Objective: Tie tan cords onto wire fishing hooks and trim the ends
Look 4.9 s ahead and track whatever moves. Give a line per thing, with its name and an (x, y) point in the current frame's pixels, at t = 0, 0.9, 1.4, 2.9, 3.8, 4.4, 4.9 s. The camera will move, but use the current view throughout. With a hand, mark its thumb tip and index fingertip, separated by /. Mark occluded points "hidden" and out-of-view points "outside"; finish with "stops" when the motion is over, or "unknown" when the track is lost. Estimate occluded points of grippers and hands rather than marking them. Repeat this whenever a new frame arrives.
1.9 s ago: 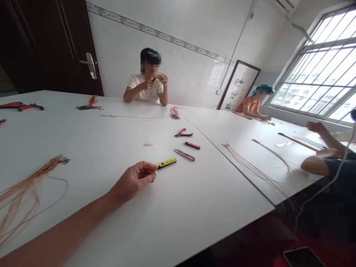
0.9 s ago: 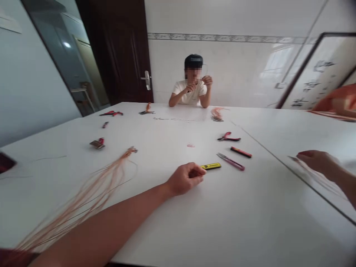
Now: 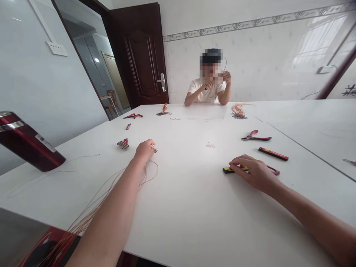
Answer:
pink thread snips: (271, 170) (271, 170) (271, 170) (271, 170) (251, 149) (228, 164) (252, 151)
tan cord with hook: hidden hidden hidden (222, 166) (213, 159) stops
left hand: (151, 150)/(156, 145) (150, 146)/(153, 141) (151, 147)/(154, 141) (223, 170)/(223, 162) (216, 163)/(213, 155) (219, 165)/(216, 158) (218, 165)/(215, 158)
right hand: (234, 166)/(231, 168) (233, 168)/(229, 171) (233, 170)/(229, 171) (226, 171)/(226, 176) (249, 153)/(248, 153) (227, 170)/(221, 162) (247, 154)/(248, 149)

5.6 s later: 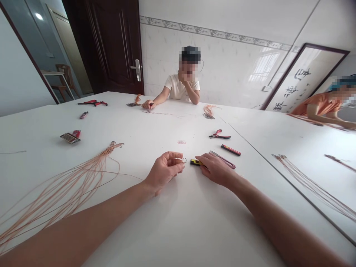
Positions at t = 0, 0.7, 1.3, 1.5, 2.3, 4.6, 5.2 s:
yellow and black lighter: (197, 162) (198, 166) (193, 168) (194, 167) hidden (198, 168) (198, 168)
tan cord with hook: (182, 160) (182, 158) (184, 161) (183, 161) (186, 166) (284, 155) hidden
left hand: (185, 165)/(182, 158) (185, 163)/(182, 156) (186, 165)/(184, 158) (186, 166)/(184, 159) (188, 170)/(185, 163) (193, 172)/(192, 167) (188, 177)/(191, 172)
right hand: (204, 167)/(195, 163) (196, 156)/(199, 176) (192, 163)/(198, 176) (194, 160)/(197, 175) (188, 169)/(188, 174) (311, 149)/(311, 151) (241, 145)/(240, 144)

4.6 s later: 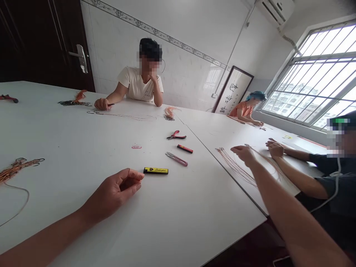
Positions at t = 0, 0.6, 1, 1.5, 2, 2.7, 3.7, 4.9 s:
left hand: (142, 184)/(143, 178) (136, 192)/(140, 185) (67, 164)/(79, 157) (13, 175)/(27, 166) (10, 172)/(22, 164) (12, 171)/(21, 164) (14, 174)/(30, 163) (118, 185)/(130, 177)
right hand: (236, 144)/(237, 146) (193, 147)/(193, 145) (137, 182)/(135, 183) (143, 178)/(141, 180) (145, 178)/(142, 181) (145, 178)/(143, 182) (146, 178)/(143, 183) (128, 184)/(125, 186)

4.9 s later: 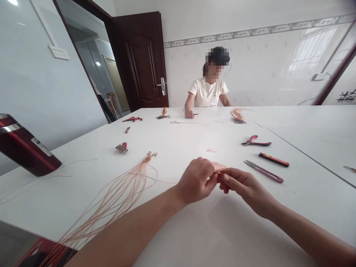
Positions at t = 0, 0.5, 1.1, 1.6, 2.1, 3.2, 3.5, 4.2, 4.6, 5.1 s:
left hand: (215, 175)/(226, 171) (221, 178)/(223, 170) (223, 177)/(220, 166) (222, 175)/(221, 167) (223, 177)/(220, 168) (223, 177)/(219, 168) (220, 177)/(218, 168) stops
right hand: (223, 176)/(216, 177) (224, 176)/(223, 180) stops

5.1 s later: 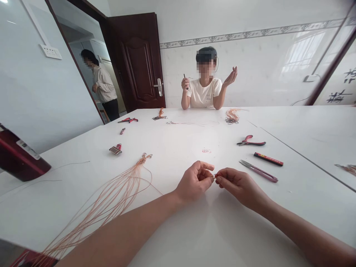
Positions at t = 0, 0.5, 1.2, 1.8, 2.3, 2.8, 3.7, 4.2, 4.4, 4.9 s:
right hand: (218, 178)/(217, 182) (219, 178)/(218, 182) (220, 178)/(217, 179) (218, 177)/(216, 180) (219, 178)/(214, 178) (219, 178)/(217, 180) (219, 177)/(218, 180) (221, 174)/(218, 173) (219, 176)/(215, 176) (222, 179)/(224, 185)

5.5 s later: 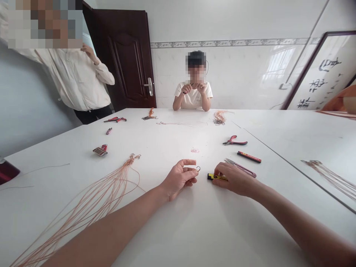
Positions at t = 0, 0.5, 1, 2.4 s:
yellow and black lighter: (217, 177) (212, 170) (209, 173) (216, 175)
right hand: (215, 179)/(218, 179) (209, 173)/(210, 178) (205, 178)/(204, 176) (207, 174)/(218, 183)

